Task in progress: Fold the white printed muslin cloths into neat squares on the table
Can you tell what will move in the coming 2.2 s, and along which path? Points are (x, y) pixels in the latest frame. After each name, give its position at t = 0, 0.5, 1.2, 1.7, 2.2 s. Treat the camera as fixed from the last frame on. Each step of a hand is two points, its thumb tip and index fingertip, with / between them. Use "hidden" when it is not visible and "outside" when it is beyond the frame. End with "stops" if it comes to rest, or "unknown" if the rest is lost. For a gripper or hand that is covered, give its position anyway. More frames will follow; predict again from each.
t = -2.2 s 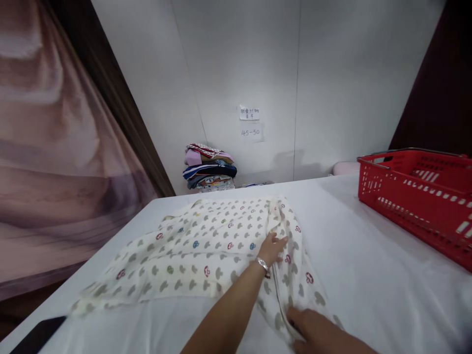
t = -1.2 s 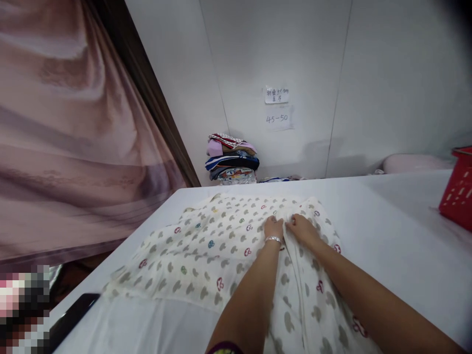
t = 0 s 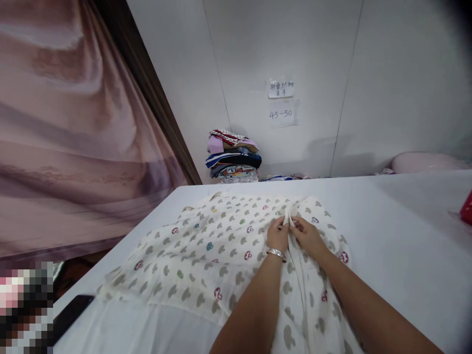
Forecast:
left hand: (287, 224)/(288, 216) (288, 226)/(289, 217) (291, 226)/(292, 217) (295, 229)/(299, 219) (295, 231)/(300, 220)
right hand: (292, 226)/(289, 219) (291, 226)/(288, 218) (295, 224)/(289, 217) (298, 216)/(298, 222) (300, 215)/(299, 220)

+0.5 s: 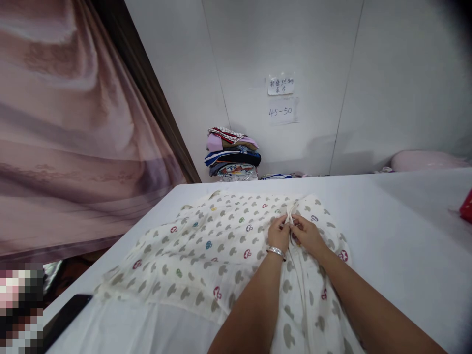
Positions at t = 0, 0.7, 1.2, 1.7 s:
left hand: (287, 225)/(288, 215) (290, 224)/(291, 216) (294, 228)/(299, 217) (295, 230)/(299, 218)
right hand: (290, 225)/(288, 217) (295, 223)/(288, 216) (298, 215)/(297, 221) (299, 213)/(298, 218)

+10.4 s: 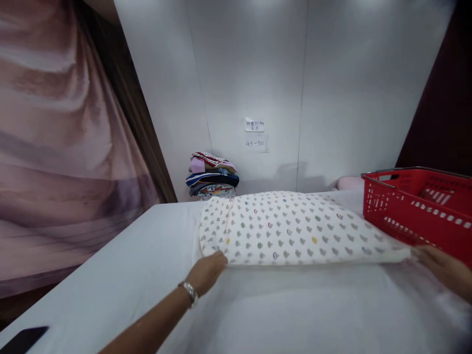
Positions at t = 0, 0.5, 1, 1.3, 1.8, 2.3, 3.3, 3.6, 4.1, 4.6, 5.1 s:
white muslin cloth with mushroom print: (288, 229) (304, 259) (293, 255) (276, 256) (264, 251) (264, 246) (264, 246) (264, 246) (256, 254) (251, 258) (237, 271)
left hand: (224, 263)/(223, 270) (230, 315)/(227, 327) (239, 311)/(240, 315) (235, 317)/(238, 309) (207, 288)/(213, 266) (198, 254)/(198, 254) (174, 273)/(174, 272) (194, 275)/(192, 270) (142, 286)/(145, 278) (156, 309)/(153, 306) (163, 327)/(172, 320)

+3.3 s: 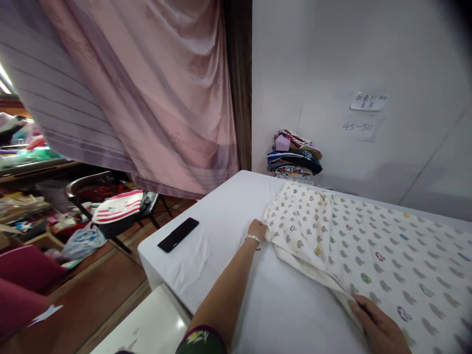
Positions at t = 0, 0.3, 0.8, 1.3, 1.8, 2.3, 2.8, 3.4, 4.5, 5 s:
white muslin cloth with mushroom print: (375, 248) (375, 248) (372, 252) (363, 252) (357, 258) (347, 254) (336, 249) (330, 248) (326, 252) (339, 256)
left hand: (263, 225)/(262, 224) (280, 234)/(276, 230) (251, 223)/(252, 218) (260, 243)/(257, 240) (268, 259)/(272, 258) (251, 238)/(251, 248) (262, 247)/(261, 254) (237, 247)/(238, 243) (240, 258)/(240, 243) (232, 250)/(230, 239)
right hand: (351, 306)/(347, 299) (351, 305)/(346, 298) (337, 314)/(327, 305) (337, 322)/(330, 315) (270, 255)/(267, 258) (265, 250)/(265, 243) (255, 251)/(255, 240) (261, 246)/(261, 235) (242, 264)/(234, 256) (249, 269)/(239, 251)

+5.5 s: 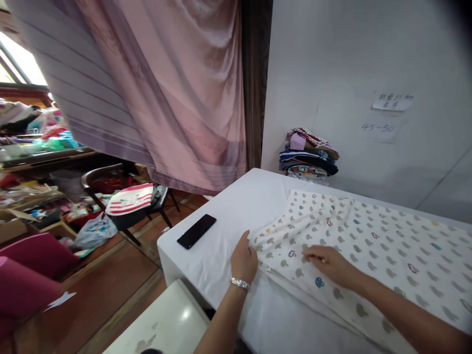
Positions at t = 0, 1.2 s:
white muslin cloth with mushroom print: (372, 256) (345, 236)
right hand: (310, 257)/(305, 257) (287, 209)/(285, 211)

